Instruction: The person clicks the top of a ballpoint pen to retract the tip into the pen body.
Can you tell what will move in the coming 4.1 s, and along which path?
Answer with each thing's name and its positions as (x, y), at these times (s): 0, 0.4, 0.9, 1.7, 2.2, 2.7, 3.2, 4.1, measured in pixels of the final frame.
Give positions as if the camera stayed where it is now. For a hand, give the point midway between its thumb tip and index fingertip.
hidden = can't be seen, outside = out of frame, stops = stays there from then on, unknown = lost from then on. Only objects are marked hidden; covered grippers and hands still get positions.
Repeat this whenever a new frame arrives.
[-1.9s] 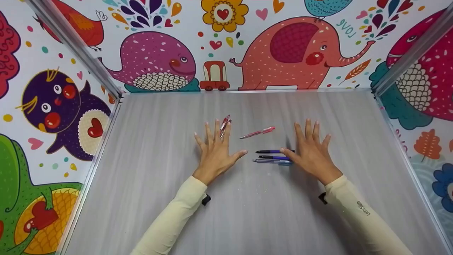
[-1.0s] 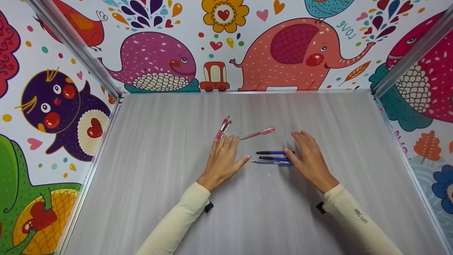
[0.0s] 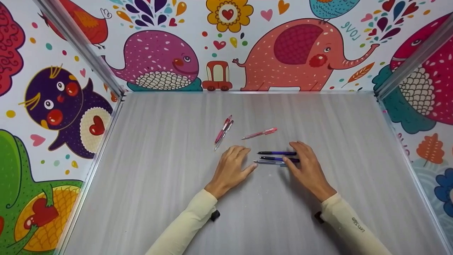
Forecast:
left hand: (253, 161) (255, 162) (257, 165) (259, 166) (260, 166) (264, 164) (263, 166) (264, 169)
right hand: (287, 154) (286, 158) (286, 160) (289, 165) (292, 166) (291, 169) (290, 169) (288, 171)

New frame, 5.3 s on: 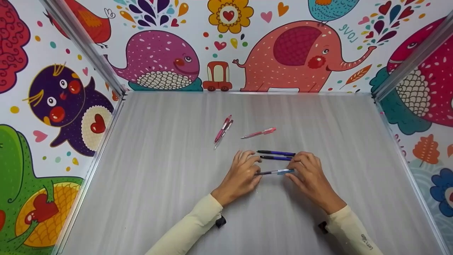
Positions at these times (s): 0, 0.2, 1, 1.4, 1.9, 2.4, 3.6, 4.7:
clear pen with light blue top: (274, 172) (273, 174) (278, 178) (277, 178) (276, 180) (275, 181) (270, 182) (269, 180)
left hand: (260, 177) (261, 180) (270, 192) (273, 193) (275, 196) (276, 198) (271, 193) (269, 192)
right hand: (285, 176) (284, 176) (284, 175) (282, 167) (277, 166) (274, 166) (270, 169) (268, 168)

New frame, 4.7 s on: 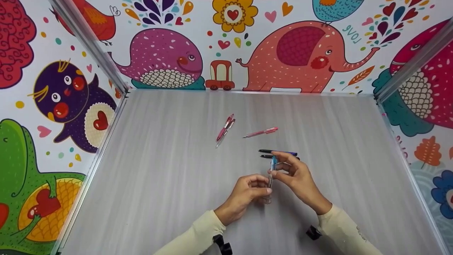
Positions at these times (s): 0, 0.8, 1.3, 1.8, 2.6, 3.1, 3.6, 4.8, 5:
clear pen with light blue top: (270, 179) (264, 176) (256, 176) (250, 174) (236, 171) (233, 166) (231, 162) stops
left hand: (271, 191) (259, 188) (248, 184) (240, 183) (230, 178) (226, 175) (224, 171) stops
right hand: (270, 167) (272, 169) (266, 176) (257, 174) (246, 169) (242, 164) (239, 160) stops

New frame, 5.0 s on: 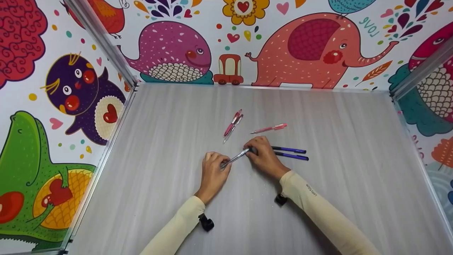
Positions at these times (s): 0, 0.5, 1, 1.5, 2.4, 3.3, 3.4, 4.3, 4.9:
left hand: (230, 165) (233, 162) (253, 166) (264, 165) (279, 161) (281, 159) (281, 159) (283, 160) (284, 164)
right hand: (244, 154) (252, 155) (273, 154) (291, 155) (302, 162) stops

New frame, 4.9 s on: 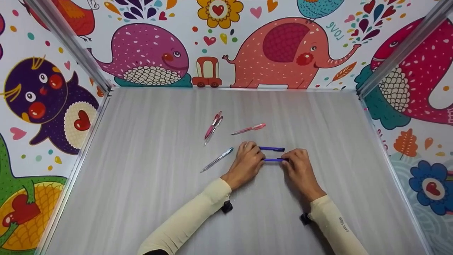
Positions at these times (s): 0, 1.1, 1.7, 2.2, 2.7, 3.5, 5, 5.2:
purple pen with black grip: (271, 160) (265, 166) (261, 167) (260, 167) (259, 169) stops
left hand: (264, 163) (257, 171) (255, 175) (256, 176) (258, 177) stops
right hand: (282, 163) (274, 166) (270, 162) (266, 157) (264, 154) (262, 155) (261, 157) (260, 158)

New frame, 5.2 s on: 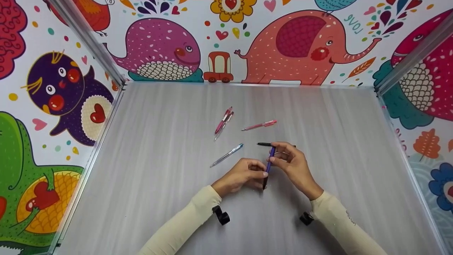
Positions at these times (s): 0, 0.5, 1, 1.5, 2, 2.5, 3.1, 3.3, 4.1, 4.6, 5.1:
purple pen with black grip: (268, 168) (267, 169) (268, 169) (268, 170) (267, 170) (267, 170) (265, 170) (265, 171) (264, 173) (260, 171) (259, 167)
left hand: (268, 178) (267, 178) (268, 179) (268, 178) (268, 178) (268, 178) (266, 179) (266, 179) (263, 182) (258, 178) (254, 175)

